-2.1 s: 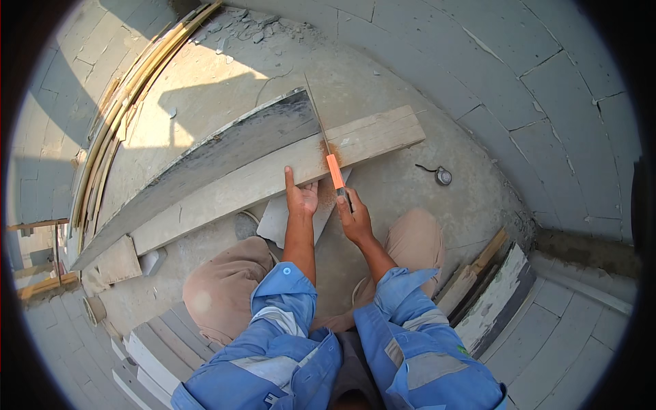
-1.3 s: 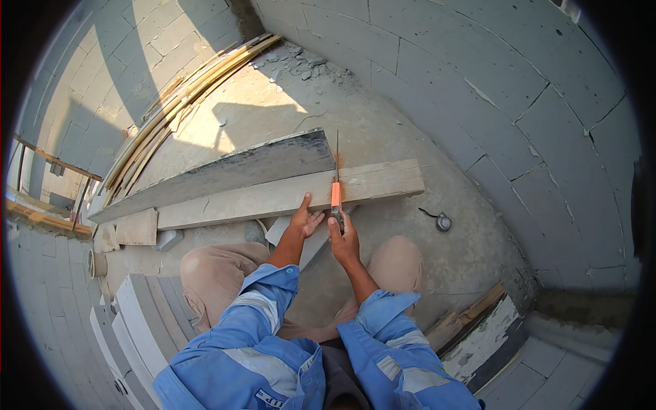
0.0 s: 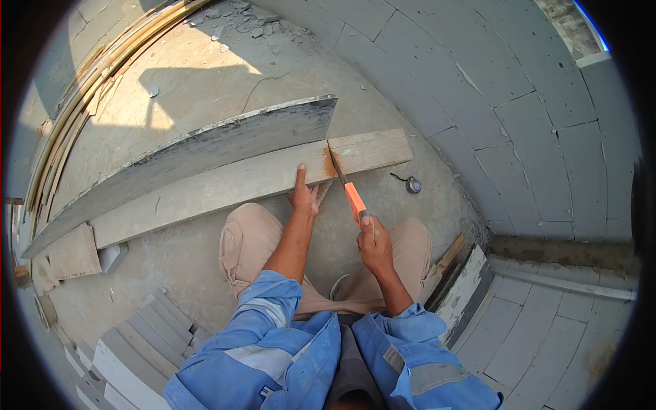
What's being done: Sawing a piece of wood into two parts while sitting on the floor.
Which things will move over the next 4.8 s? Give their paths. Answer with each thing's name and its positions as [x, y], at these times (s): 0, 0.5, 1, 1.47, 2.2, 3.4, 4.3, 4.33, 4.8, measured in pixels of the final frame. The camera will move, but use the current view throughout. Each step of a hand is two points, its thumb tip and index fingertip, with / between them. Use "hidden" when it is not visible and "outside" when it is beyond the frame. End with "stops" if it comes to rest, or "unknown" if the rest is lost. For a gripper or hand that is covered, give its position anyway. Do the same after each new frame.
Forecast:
hand saw with orange handle: [348, 186] [360, 213] [360, 222] [351, 204] [347, 197] [346, 159] [361, 231] [355, 218] [370, 250]
right hand: [366, 214]/[357, 222] [377, 242]/[366, 246] [374, 254]/[365, 255] [367, 238]/[357, 241] [361, 229]/[354, 229] [353, 191]/[348, 193] [370, 267]/[365, 263] [367, 259]/[362, 255] [378, 286]/[373, 280]

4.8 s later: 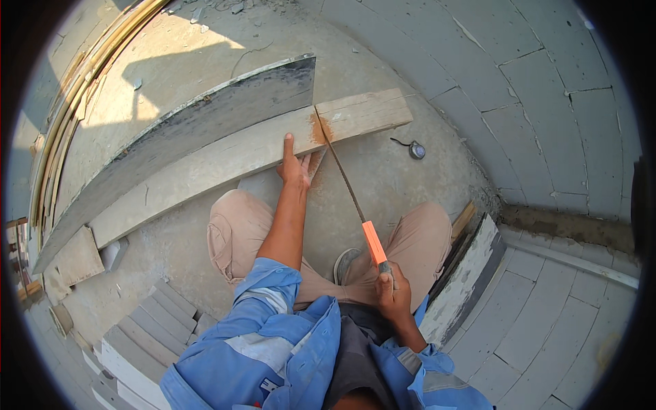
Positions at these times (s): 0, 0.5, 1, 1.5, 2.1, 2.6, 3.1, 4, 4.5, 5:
hand saw with orange handle: [367, 223] [360, 216] [351, 203] [339, 184] [351, 212] [346, 195] [338, 171] [339, 125] [333, 131] [331, 147]
right hand: [377, 264]/[372, 256] [370, 254]/[366, 248] [364, 243]/[359, 239] [351, 228]/[349, 223] [362, 256]/[362, 245] [361, 242]/[360, 234] [351, 215]/[352, 210] [338, 153]/[339, 157] [340, 164]/[342, 167] [339, 183]/[341, 182]

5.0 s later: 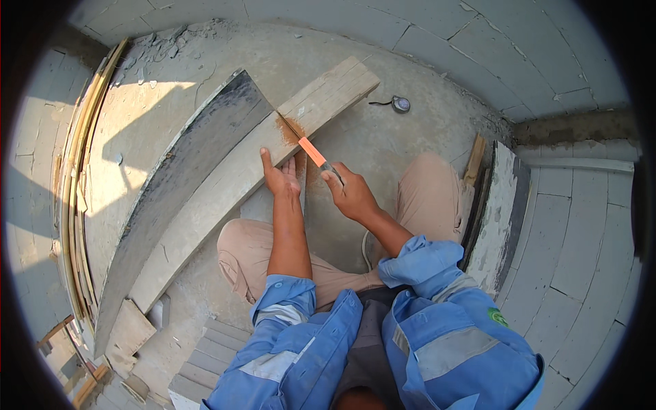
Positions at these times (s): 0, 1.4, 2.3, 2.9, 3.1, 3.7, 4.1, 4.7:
hand saw with orange handle: [304, 142] [349, 194] [300, 127] [304, 146] [343, 191] [318, 166] [342, 189] [345, 190]
right hand: [326, 174]/[330, 171] [376, 240]/[375, 228] [323, 166]/[326, 163] [332, 182]/[336, 178] [364, 230]/[364, 214] [341, 200]/[344, 192] [362, 226]/[361, 215] [364, 229]/[364, 219]

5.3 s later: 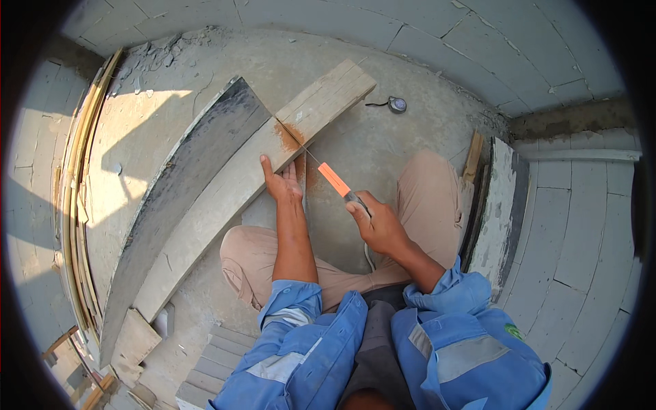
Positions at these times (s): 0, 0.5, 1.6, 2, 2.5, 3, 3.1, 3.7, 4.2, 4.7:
hand saw with orange handle: [323, 167] [337, 180] [336, 170] [294, 129] [299, 124] [293, 123] [292, 123] [284, 122] stops
left hand: [261, 154]/[268, 153] [261, 154]/[268, 153] [269, 152]/[276, 151] [271, 153]/[279, 153] [291, 165]/[295, 168] [306, 181]/[298, 187] [310, 186]/[300, 189] [326, 203]/[305, 199] [331, 206]/[310, 199] [329, 210]/[307, 204]
right hand: [344, 202]/[346, 192] [357, 215]/[357, 204] [357, 204]/[360, 196] [312, 147]/[316, 153] [317, 141]/[316, 147] [302, 138]/[300, 135] [300, 138]/[297, 134] [295, 140]/[292, 131] [297, 139]/[294, 136] [294, 146]/[296, 145]

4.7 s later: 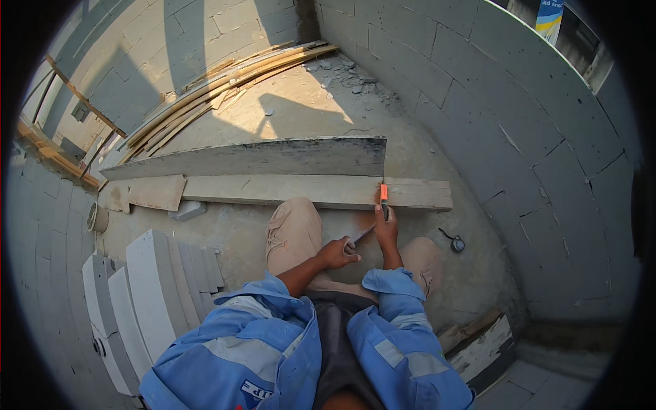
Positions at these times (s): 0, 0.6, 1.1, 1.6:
hand saw with orange handle: [384, 190] [389, 193] [389, 189] [387, 206]
left hand: [360, 260]/[351, 247] [364, 247]/[357, 243] [359, 198]/[358, 212] [361, 200]/[361, 210]
right hand: [377, 206]/[379, 209] [380, 212]/[383, 213] [391, 199]/[390, 210] [388, 228]/[386, 237]

